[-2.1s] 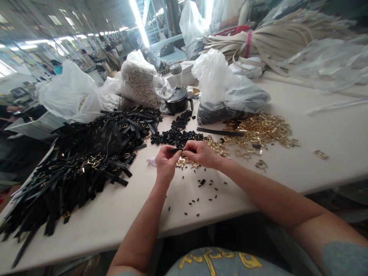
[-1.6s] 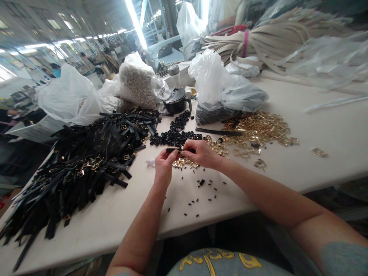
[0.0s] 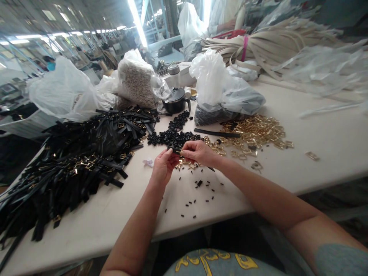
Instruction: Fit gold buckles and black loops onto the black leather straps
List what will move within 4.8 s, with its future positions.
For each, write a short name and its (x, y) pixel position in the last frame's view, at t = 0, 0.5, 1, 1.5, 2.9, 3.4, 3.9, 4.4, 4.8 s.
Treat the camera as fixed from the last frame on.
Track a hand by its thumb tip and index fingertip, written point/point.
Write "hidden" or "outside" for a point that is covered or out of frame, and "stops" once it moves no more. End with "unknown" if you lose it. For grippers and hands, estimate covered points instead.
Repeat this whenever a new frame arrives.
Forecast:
black leather strap with gold buckle: (178, 153) (178, 154) (177, 156) (178, 152) (187, 155) (179, 144) (178, 136) (177, 127) (179, 125)
left hand: (173, 149)/(173, 152) (177, 152)/(176, 155) (180, 155)/(175, 155) (176, 152)/(175, 153) (183, 158)/(180, 156) (176, 151)/(174, 151) (177, 152)/(176, 150) (176, 150)/(175, 151) (173, 157)/(173, 158)
right hand: (178, 154)/(184, 155) (181, 159)/(186, 160) (181, 159)/(187, 161) (179, 154)/(187, 157) (183, 152)/(195, 155) (180, 156)/(181, 153) (178, 156)/(172, 151) (182, 145)/(182, 150) (187, 140)/(188, 146)

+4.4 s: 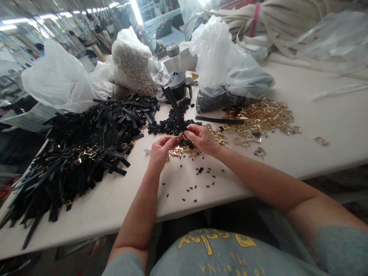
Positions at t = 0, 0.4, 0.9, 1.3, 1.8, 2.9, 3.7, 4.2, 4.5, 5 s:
black leather strap with gold buckle: (177, 113) (179, 112) (178, 115) (171, 124) (169, 128) (173, 134) (176, 141) (170, 129) (166, 135) (167, 136)
left hand: (177, 138)/(176, 139) (175, 145)/(174, 146) (180, 145)/(180, 144) (174, 138)/(169, 139) (172, 136)/(170, 140) (175, 139)/(173, 137) (181, 145)/(179, 142) (175, 138)/(172, 140) (169, 135)/(169, 139) (177, 137)/(174, 135)
right hand: (183, 133)/(183, 137) (187, 127)/(189, 133) (188, 129)/(190, 135) (181, 137)/(185, 141) (180, 140)/(185, 145) (181, 143)/(185, 147) (184, 148)/(181, 150) (178, 140)/(181, 142) (181, 143)/(183, 145) (183, 142)/(186, 146)

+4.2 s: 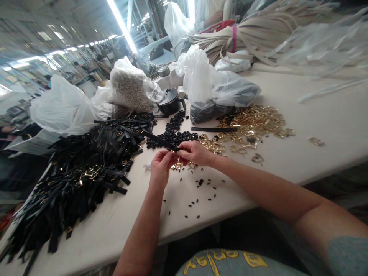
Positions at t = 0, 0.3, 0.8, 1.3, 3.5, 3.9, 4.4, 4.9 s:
black leather strap with gold buckle: (166, 143) (163, 149) (164, 151) (166, 148) hidden hidden hidden hidden
black leather strap: (214, 130) (214, 130) (214, 130) (214, 130) (199, 130) (203, 129) (193, 141) (181, 154)
left hand: (171, 152)/(169, 154) (165, 150)/(166, 153) (173, 151)/(171, 149) (174, 150)/(176, 148) unknown
right hand: (175, 154)/(178, 155) (178, 156)/(180, 158) (180, 155)/(183, 159) (180, 153)/(182, 157) (202, 132)/(201, 131) (208, 131)/(208, 130) (190, 140)/(189, 144) (179, 157)/(176, 154)

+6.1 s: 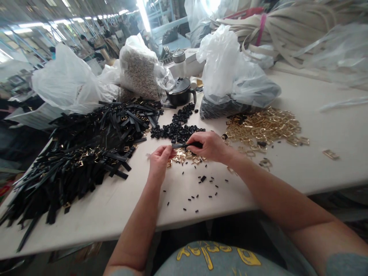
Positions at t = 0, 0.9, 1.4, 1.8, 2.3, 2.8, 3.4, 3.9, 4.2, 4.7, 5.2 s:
black leather strap: (187, 145) (187, 147) (202, 127) (199, 130) (190, 140) (185, 144) (187, 145) (190, 148) (191, 145) (188, 139) (189, 141)
small black loop: hidden hidden hidden (172, 140) (180, 145) (181, 145) (183, 147) (185, 148) (184, 146) hidden hidden
left hand: (168, 145)/(171, 149) (176, 148)/(177, 150) (171, 142)/(172, 140) (172, 143)/(171, 142) (179, 144)/(176, 146) (181, 144)/(177, 145) (184, 149)/(180, 147) (185, 148)/(181, 149) (181, 146)/(178, 147) (163, 154)/(162, 153) (169, 153)/(169, 153)
right hand: (189, 146)/(189, 146) (186, 147)/(187, 148) (200, 127)/(200, 129) (196, 131)/(197, 132) (188, 141)/(190, 141) (186, 145)/(190, 146) (186, 146)/(182, 139) (186, 151)/(188, 149) (189, 147)/(192, 147) (192, 140)/(192, 140) (190, 142)/(189, 142)

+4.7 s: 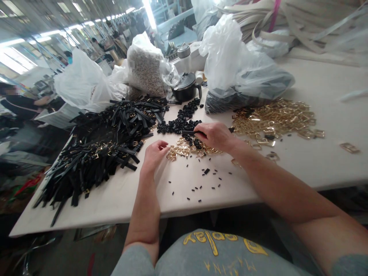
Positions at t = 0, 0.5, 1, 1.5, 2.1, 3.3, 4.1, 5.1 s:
black leather strap: (193, 133) (193, 135) (195, 133) (193, 133) (191, 137) (193, 135) (198, 131) (187, 141)
gold buckle: hidden (174, 150) (169, 142) (182, 139) (185, 143) (184, 138) stops
left hand: (169, 148)/(168, 147) (175, 147)/(174, 147) (170, 139)/(171, 141) (183, 141)/(180, 137) (188, 143)/(185, 144) (181, 136)/(181, 137) (182, 139)/(178, 138) (180, 136)/(179, 136)
right hand: (196, 134)/(196, 134) (194, 136)/(194, 136) (194, 134)/(195, 135) (194, 134)/(195, 134) (190, 141)/(189, 141) (191, 136)/(197, 142) (195, 133)/(196, 136) (191, 145)/(193, 149)

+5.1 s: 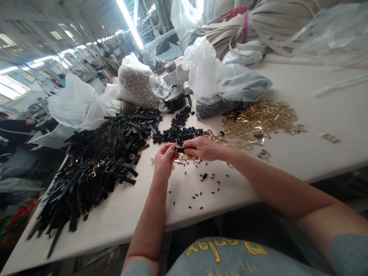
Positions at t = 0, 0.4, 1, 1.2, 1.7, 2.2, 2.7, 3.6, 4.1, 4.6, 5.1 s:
gold buckle: (176, 147) (180, 147) (179, 150) (180, 151) (179, 150) (179, 151) (181, 149) (181, 148) (181, 151) (182, 151) (183, 153)
left hand: (174, 145)/(174, 145) (179, 146)/(178, 142) (182, 147)/(179, 148) (182, 147)/(180, 149) (180, 146)/(180, 148) (179, 146)/(180, 149) (180, 147)/(179, 145) (182, 151)/(179, 147) (181, 151)/(176, 144) (180, 152)/(178, 147) (180, 154)/(178, 149)
right hand: (185, 152)/(189, 156) (184, 152)/(186, 156) (180, 154)/(186, 152) (180, 153)/(188, 152) (183, 152)/(182, 151) (186, 151)/(182, 151) (186, 146)/(182, 147) (182, 147)/(182, 148) (181, 153)/(185, 156) (188, 155)/(189, 157) (191, 157)/(192, 159)

